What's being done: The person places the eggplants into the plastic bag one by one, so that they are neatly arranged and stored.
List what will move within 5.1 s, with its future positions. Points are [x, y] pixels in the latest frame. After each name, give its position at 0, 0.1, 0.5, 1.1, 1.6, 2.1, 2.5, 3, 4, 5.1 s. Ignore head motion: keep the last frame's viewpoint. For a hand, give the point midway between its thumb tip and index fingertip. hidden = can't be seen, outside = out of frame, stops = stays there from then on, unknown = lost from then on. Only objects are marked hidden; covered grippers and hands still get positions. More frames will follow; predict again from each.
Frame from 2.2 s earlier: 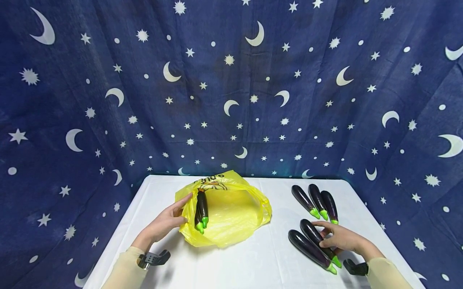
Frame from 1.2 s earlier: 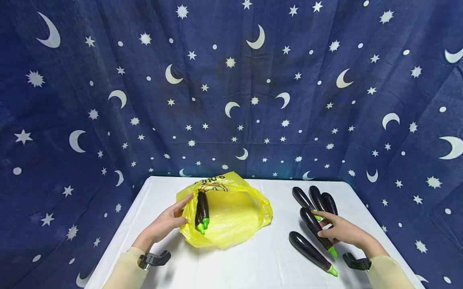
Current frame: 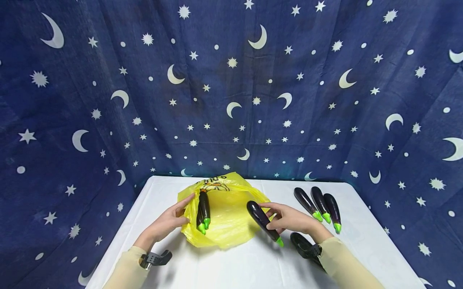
dark purple eggplant with green stem: [264, 222] [260, 222] [241, 223] [223, 211] [217, 205] [215, 204] stops
right hand: [265, 217] [261, 217] [242, 218] [224, 205] [219, 199] [217, 198] [215, 198] [214, 201] [220, 204] [241, 213]

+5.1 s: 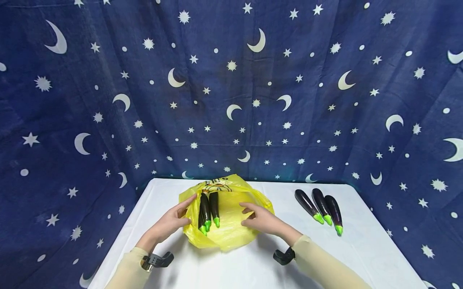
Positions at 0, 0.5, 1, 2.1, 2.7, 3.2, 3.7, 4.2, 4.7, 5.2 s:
right hand: [241, 215] [274, 216] [292, 226] [309, 245] [315, 248] [317, 251] stops

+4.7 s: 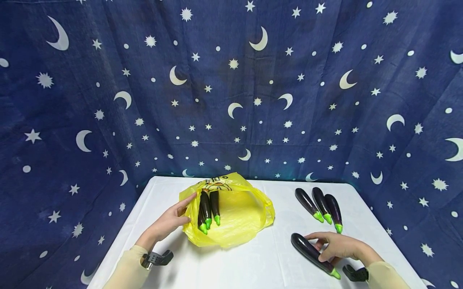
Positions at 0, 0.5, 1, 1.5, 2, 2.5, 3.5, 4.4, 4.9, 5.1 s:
dark purple eggplant with green stem: [314, 254] [314, 255] [314, 255] [313, 253] [298, 236] [283, 227] [240, 215] [227, 204] stops
right hand: [315, 251] [315, 251] [316, 252] [314, 249] [302, 233] [287, 224] [244, 213] [229, 200] stops

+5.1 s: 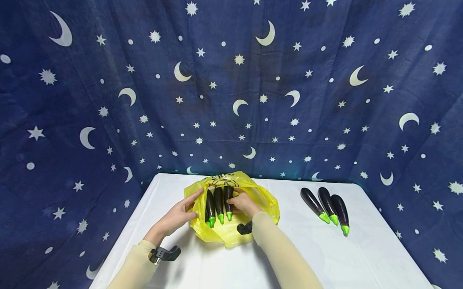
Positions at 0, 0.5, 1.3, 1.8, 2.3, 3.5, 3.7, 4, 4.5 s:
right hand: [231, 196] [230, 196] [233, 197] [234, 200] [239, 205] [279, 204] [286, 205] [298, 206] [307, 202]

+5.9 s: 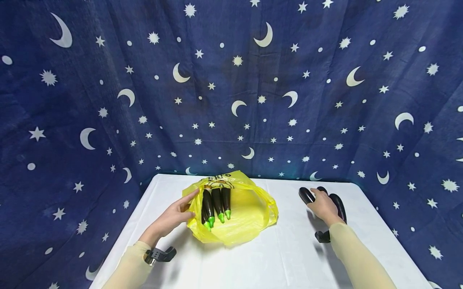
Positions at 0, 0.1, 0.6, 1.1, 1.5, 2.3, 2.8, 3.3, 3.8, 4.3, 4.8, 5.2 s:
dark purple eggplant with green stem: [310, 201] [310, 201] [310, 202] [310, 202] [310, 203] [308, 206] [308, 206] [307, 206] [304, 201] [300, 196] [293, 192] [285, 192]
right hand: [313, 197] [313, 197] [313, 198] [314, 199] [314, 200] [310, 202] [310, 202] [309, 203] [306, 196] [302, 190] [297, 187] [288, 188]

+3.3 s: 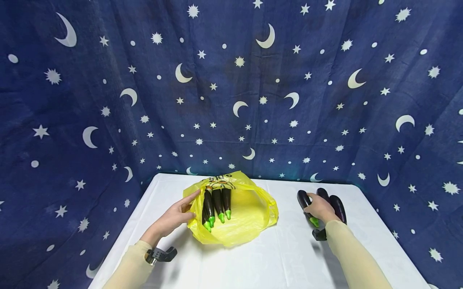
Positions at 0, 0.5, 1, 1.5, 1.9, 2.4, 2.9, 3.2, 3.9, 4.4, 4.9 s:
dark purple eggplant with green stem: [307, 207] [304, 202] [300, 196] [294, 192] [285, 193] [275, 195] [267, 200] [262, 204] [246, 209] [241, 206] [239, 203]
right hand: [310, 204] [307, 197] [303, 191] [298, 188] [289, 189] [279, 192] [271, 196] [265, 200] [248, 205] [242, 200] [241, 197]

